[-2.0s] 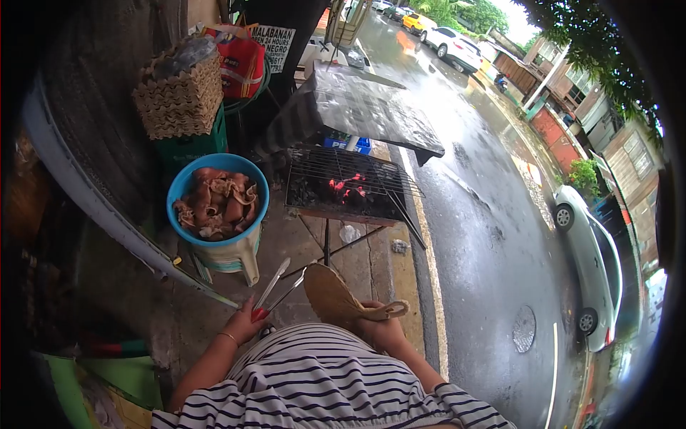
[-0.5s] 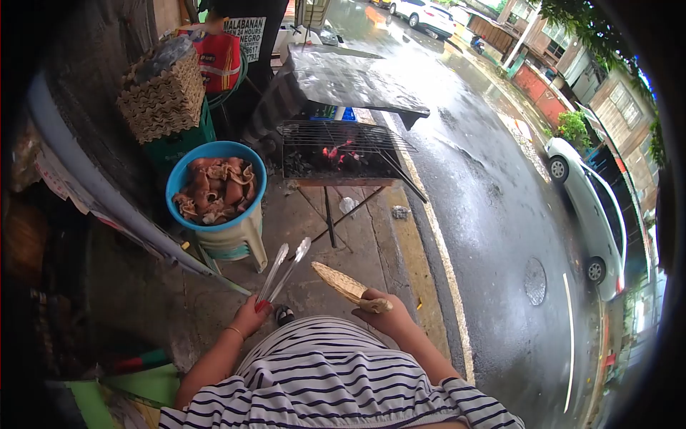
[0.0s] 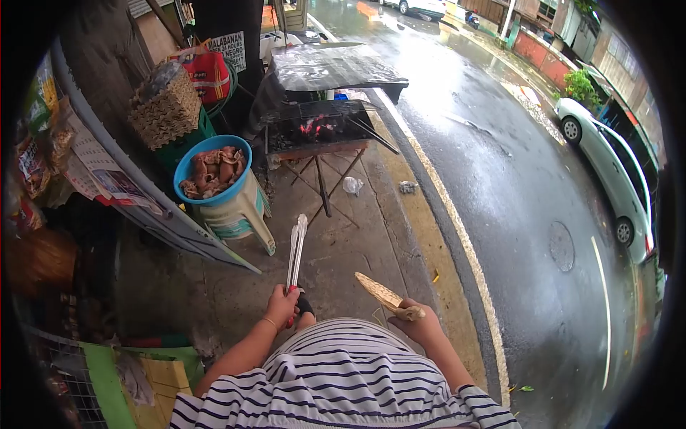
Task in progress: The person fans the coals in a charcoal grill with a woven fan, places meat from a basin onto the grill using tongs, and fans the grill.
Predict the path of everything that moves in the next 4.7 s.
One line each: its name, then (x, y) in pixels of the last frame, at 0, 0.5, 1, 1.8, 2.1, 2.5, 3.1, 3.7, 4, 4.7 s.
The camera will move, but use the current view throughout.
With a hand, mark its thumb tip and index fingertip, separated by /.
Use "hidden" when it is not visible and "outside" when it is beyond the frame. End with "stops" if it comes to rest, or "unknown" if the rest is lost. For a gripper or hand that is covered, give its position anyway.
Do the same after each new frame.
metal tongs with red handles: (295, 261) (288, 288) (252, 340) (261, 326) (266, 322) (275, 310) (306, 222) (314, 143) (327, 127) (339, 128)
woven hand fan: (384, 295) (395, 318) (380, 319) (384, 308) (387, 313) (397, 305) (389, 277) (360, 224) (370, 222) (400, 198)
left hand: (297, 290)/(292, 292) (291, 316)/(279, 314) (260, 355)/(250, 359) (267, 346)/(250, 341) (270, 343)/(254, 338) (276, 331)/(261, 325) (298, 252)/(286, 245) (306, 166)/(297, 160) (318, 144)/(313, 139) (326, 143)/(320, 135)
right hand: (391, 321)/(401, 311) (403, 345)/(413, 334) (391, 346)/(400, 334) (391, 334)/(397, 319) (396, 337)/(404, 326) (404, 332)/(413, 321) (397, 304)/(407, 295) (362, 250)/(375, 244) (370, 247)/(384, 242) (406, 220)/(413, 214)

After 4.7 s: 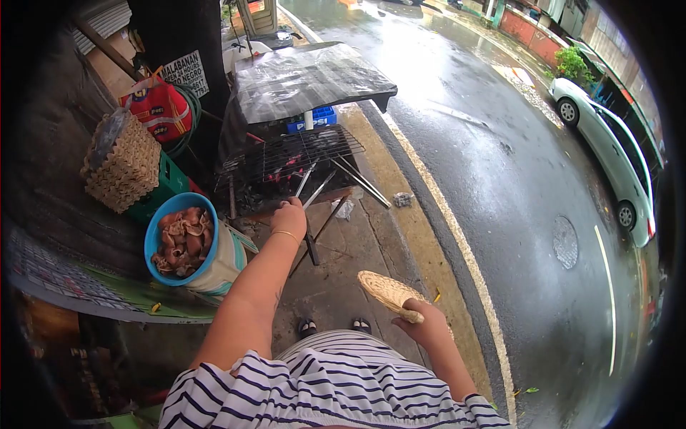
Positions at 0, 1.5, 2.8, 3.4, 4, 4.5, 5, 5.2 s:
metal tongs with red handles: (311, 188) (292, 186) (232, 313) (233, 314) (227, 311) (234, 290) (242, 287) (242, 287)
woven hand fan: (391, 294) (378, 306) (248, 291) (242, 296) (236, 294) (265, 232) (262, 254) (259, 282)
left hand: (297, 212)/(289, 200) (286, 209)/(273, 200) (242, 340)/(229, 334) (236, 333)/(225, 322) (231, 330)/(221, 317) (234, 324)/(224, 310) (242, 322)/(231, 308) (244, 318)/(232, 305)
right hand: (397, 324)/(406, 313) (383, 334)/(395, 325) (281, 279)/(279, 264) (272, 286)/(273, 272) (263, 286)/(265, 271) (277, 274)/(281, 259) (291, 270)/(294, 254) (290, 278)/(290, 263)

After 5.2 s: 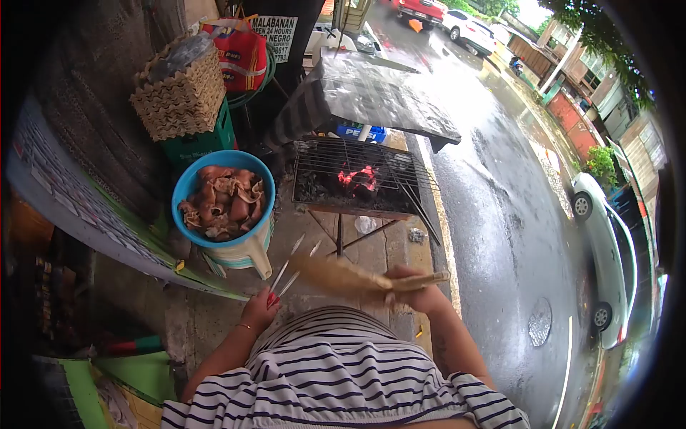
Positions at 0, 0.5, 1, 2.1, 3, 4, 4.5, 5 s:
metal tongs with red handles: (287, 273) (294, 266) (285, 280) (294, 260) (329, 192) (321, 213) (316, 191) (312, 190)
woven hand fan: (348, 280) (408, 238) (348, 279) (404, 227) (419, 231) (404, 211) (400, 219) (403, 226)
left hand: (279, 306)/(269, 288) (284, 301)/(273, 283) (282, 301)/(271, 282) (284, 297)/(272, 277) (314, 217)/(308, 201) (315, 244)/(305, 235) (307, 217)/(298, 207) (300, 215)/(294, 206)
right hand: (386, 285)/(389, 272) (399, 261)/(407, 250) (393, 284)/(396, 271) (400, 263)/(407, 251) (419, 254)/(430, 247) (405, 232)/(416, 223) (403, 244)/(415, 235) (405, 250)/(419, 245)

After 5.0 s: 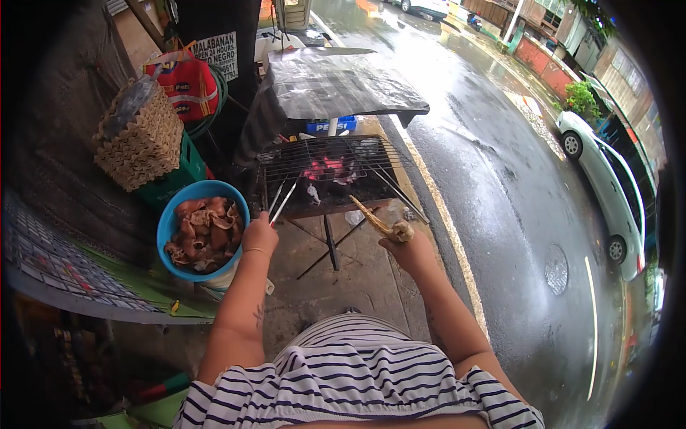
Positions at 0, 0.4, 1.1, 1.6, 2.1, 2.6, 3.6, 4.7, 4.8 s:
metal tongs with red handles: (279, 203) (278, 211) (309, 218) (347, 200) (341, 199) (353, 206) (321, 189) (341, 168) (342, 169)
woven hand fan: (374, 218) (376, 209) (386, 216) (402, 221) (413, 231) (414, 229) (409, 206) (407, 184) (408, 185)
left hand: (273, 231)/(265, 223) (275, 241)/(265, 232) (286, 249)/(284, 238) (335, 223)/(326, 216) (326, 221)/(322, 216) (338, 228)/(332, 222) (323, 213)/(309, 206) (338, 191)/(330, 184) (336, 189)/(330, 184)
right hand: (382, 243)/(396, 234) (381, 237)/(395, 230) (392, 242)/(406, 237) (407, 249)/(419, 243) (417, 258)/(428, 252) (417, 252)/(428, 248) (408, 226)/(420, 221) (404, 192)/(414, 192) (404, 194)/(414, 193)

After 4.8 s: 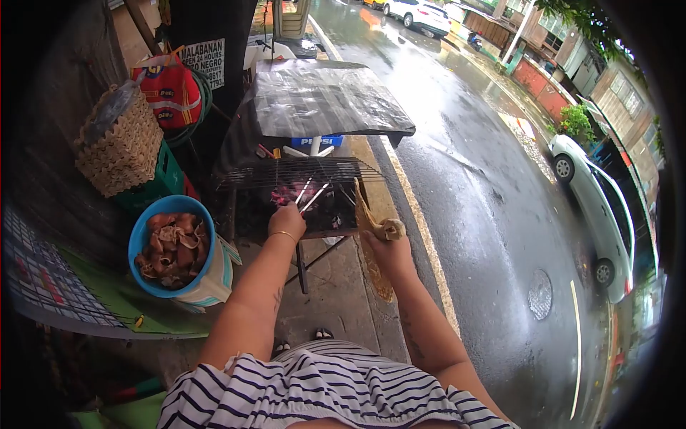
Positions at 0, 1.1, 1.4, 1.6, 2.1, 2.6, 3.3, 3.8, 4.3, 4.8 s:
metal tongs with red handles: (308, 197) (300, 224) (307, 202) (306, 206) (288, 234) (278, 284) (227, 279) (193, 275) (138, 273) (156, 305)
woven hand fan: (371, 223) (370, 226) (369, 217) (367, 206) (364, 222) (368, 244) (271, 294) (331, 195) (228, 270) (252, 271)
wire grill grate: (302, 172) (296, 177) (298, 174) (298, 167) (299, 187) stops
left hand: (299, 218)/(294, 213) (296, 255)/(282, 243) (304, 225)/(294, 216) (291, 231)/(286, 218) (271, 263)/(268, 245) (254, 313)/(247, 293) (258, 287)/(252, 268) (209, 313)/(197, 306) (156, 319)/(141, 309) (165, 327)/(169, 332)
right hand: (365, 233)/(377, 231) (373, 236)/(384, 235) (369, 232)/(381, 230) (367, 222)/(380, 219) (361, 238)/(374, 232) (377, 276)/(389, 267) (329, 263)/(328, 255) (291, 207)/(294, 195) (253, 249)/(256, 236) (262, 277)/(270, 272)

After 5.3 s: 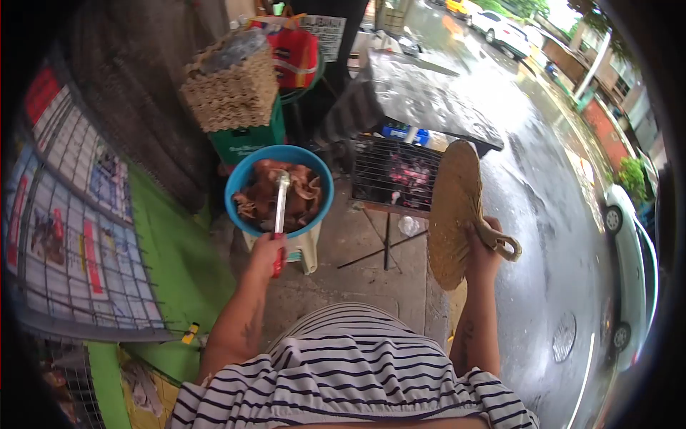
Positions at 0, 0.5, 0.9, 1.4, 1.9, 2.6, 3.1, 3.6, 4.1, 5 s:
metal tongs with red handles: (280, 214) (398, 169) (419, 169) (415, 163) (274, 206) (245, 224) (341, 199) (424, 183) (425, 188) (282, 210)
woven hand fan: (456, 214) (511, 236) (506, 271) (509, 253) (488, 160) (413, 249) (465, 251) (511, 255) (505, 244) (443, 229)
pale curled slice of raw meat: (285, 175) (431, 154) (441, 175) (439, 175) (433, 173) (433, 173) (433, 173) (433, 173) (433, 173) hidden
reddish slice of raw meat: hidden hidden hidden hidden (253, 200) (239, 194) (349, 154) (417, 163) stops
left hand: (285, 235)/(283, 239) (382, 195)/(379, 196) (408, 179)/(404, 180) (403, 172)/(392, 176) (288, 240)/(275, 240) (255, 245)/(254, 249) (340, 235)/(338, 236) (426, 211)/(413, 207) (427, 216)/(410, 211) (282, 219)/(283, 231)
right hand: (467, 227)/(474, 224) (513, 245)/(519, 246) (515, 276)/(520, 279) (515, 260)/(520, 261) (468, 185)/(475, 178) (447, 250)/(453, 243) (475, 257)/(483, 251) (519, 262)/(523, 260) (517, 247)/(522, 243) (462, 241)/(469, 234)

